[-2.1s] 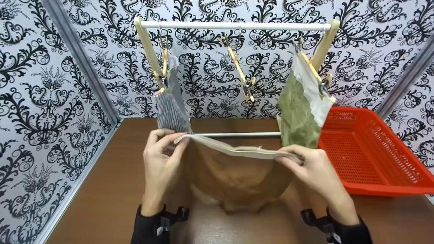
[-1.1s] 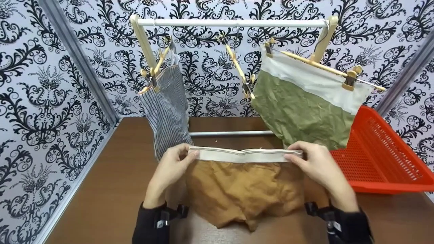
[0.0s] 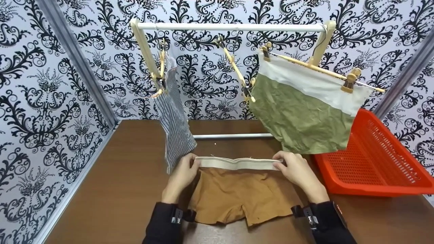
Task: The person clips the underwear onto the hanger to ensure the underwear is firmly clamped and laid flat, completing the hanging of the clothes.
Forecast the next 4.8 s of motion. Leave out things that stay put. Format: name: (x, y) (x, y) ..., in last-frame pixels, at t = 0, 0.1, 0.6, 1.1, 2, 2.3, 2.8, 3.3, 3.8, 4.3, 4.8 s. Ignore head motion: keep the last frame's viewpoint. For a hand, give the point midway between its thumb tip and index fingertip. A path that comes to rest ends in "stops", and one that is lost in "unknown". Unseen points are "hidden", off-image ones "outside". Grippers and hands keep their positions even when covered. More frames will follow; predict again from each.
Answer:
left hand: (200, 164) (201, 163) (211, 168) (229, 193) (229, 204) (229, 202) (234, 155) (227, 105) (228, 65) (232, 60) (234, 57)
right hand: (275, 163) (276, 162) (272, 163) (266, 186) (265, 200) (264, 198) (266, 148) (257, 101) (255, 92) (258, 88) (257, 93)

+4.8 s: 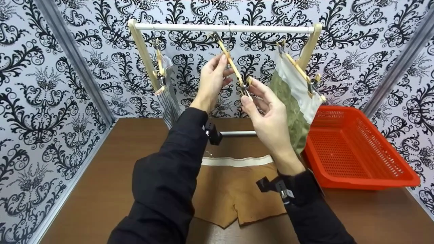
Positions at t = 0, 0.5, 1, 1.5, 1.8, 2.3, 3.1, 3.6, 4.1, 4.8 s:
wooden clip hanger: (232, 64) (234, 105) (236, 131) (235, 133) (237, 134) (236, 135) (231, 137) (234, 145) (237, 148) (237, 149)
left hand: (227, 57) (230, 100) (230, 131) (204, 132) (192, 128) (196, 133) (192, 135) (198, 141) (202, 147) (207, 152)
right hand: (248, 90) (258, 127) (268, 140) (270, 137) (274, 134) (271, 130) (269, 134) (263, 143) stops

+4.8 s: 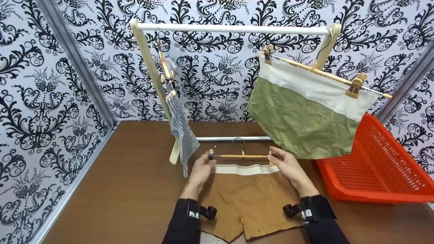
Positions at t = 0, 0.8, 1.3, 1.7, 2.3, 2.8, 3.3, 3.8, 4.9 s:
brown boxer shorts with cream waistband: (243, 199) (243, 199) (243, 199) (243, 199) (243, 199) (243, 199) (236, 200) stops
left hand: (212, 158) (212, 163) (214, 169) (218, 165) (215, 165) (203, 166) (202, 167) (202, 168) (206, 165)
right hand: (271, 154) (273, 157) (272, 159) (268, 164) (269, 163) (230, 158) (213, 159) (208, 158) (207, 153)

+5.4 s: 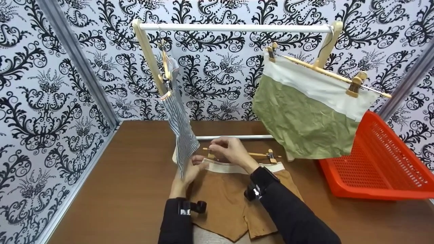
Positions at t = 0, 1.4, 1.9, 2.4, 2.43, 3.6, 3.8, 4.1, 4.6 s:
brown boxer shorts with cream waistband: (238, 199) (240, 198) (240, 198) (243, 197) (243, 198) (246, 197) (247, 198) (248, 197) (253, 198)
left hand: (208, 164) (208, 160) (209, 161) (208, 161) (208, 160) (243, 170) (257, 173) (266, 166) (267, 163)
right hand: (211, 148) (210, 153) (210, 154) (223, 144) (226, 144) (280, 164) (281, 166) (283, 164) (283, 170)

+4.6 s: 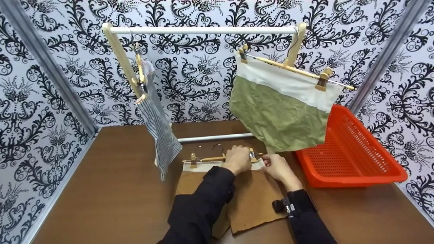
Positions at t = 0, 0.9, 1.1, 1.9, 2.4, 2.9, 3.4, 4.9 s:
left hand: (248, 161) (254, 156) (254, 156) (255, 159) (255, 159) (254, 154) (253, 149) (254, 150)
right hand: (264, 166) (261, 165) (259, 165) (258, 166) (258, 166) (260, 163) (261, 158) (260, 156)

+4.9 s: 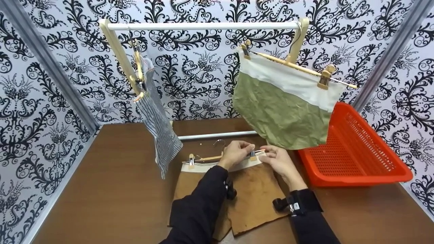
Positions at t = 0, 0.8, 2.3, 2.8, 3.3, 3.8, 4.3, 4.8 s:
brown boxer shorts with cream waistband: (239, 194) (236, 195) (229, 195) (230, 192) (234, 183) (247, 183) (242, 174) (247, 169)
wooden clip hanger: (220, 157) (219, 159) (223, 159) (221, 154) (225, 146) (238, 141) (240, 131) (242, 127)
left hand: (255, 148) (248, 149) (220, 163) (215, 155) (220, 146) (231, 139) (233, 127) (230, 117)
right hand: (262, 155) (261, 159) (247, 169) (256, 154) (263, 153) (269, 155) (267, 149) (267, 147)

